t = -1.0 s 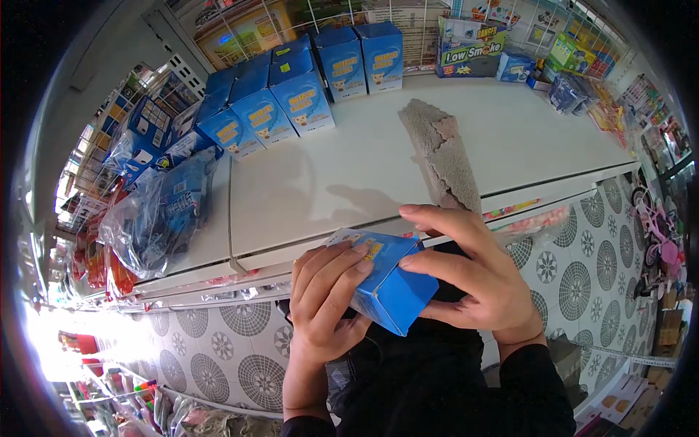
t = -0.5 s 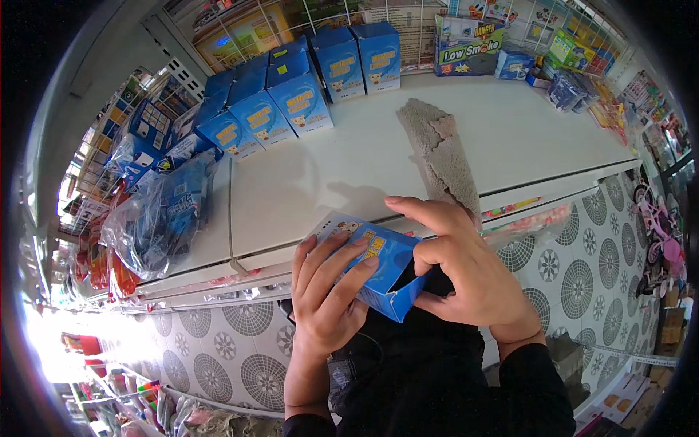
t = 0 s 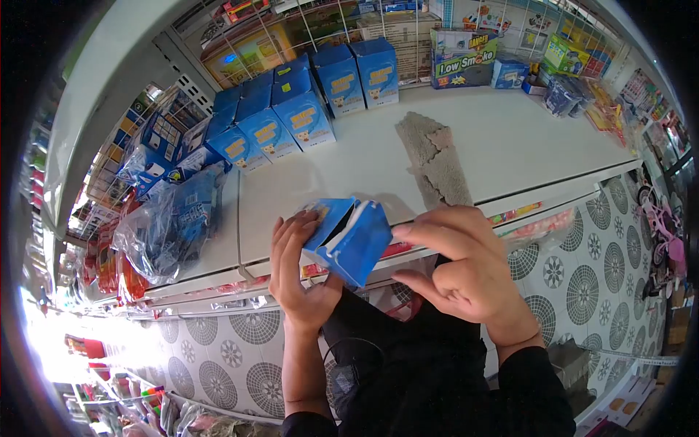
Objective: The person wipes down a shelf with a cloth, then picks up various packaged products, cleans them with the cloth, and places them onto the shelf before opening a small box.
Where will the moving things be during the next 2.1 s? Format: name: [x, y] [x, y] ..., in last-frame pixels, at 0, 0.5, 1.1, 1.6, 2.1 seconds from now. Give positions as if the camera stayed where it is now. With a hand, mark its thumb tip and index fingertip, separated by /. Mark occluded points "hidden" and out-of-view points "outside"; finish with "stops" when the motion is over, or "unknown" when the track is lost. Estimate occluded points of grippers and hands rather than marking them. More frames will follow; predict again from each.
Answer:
small blue cardboard box: [345, 237] [336, 239] [331, 237] [328, 238] [339, 221]
left hand: [335, 257]/[314, 223] [338, 254]/[310, 226] [342, 273]/[345, 251] [351, 266]/[303, 285] [353, 271]/[343, 284]
right hand: [410, 282]/[436, 270] [391, 323]/[394, 285] [374, 257]/[376, 210] [393, 243]/[393, 227] [376, 262]/[379, 222]

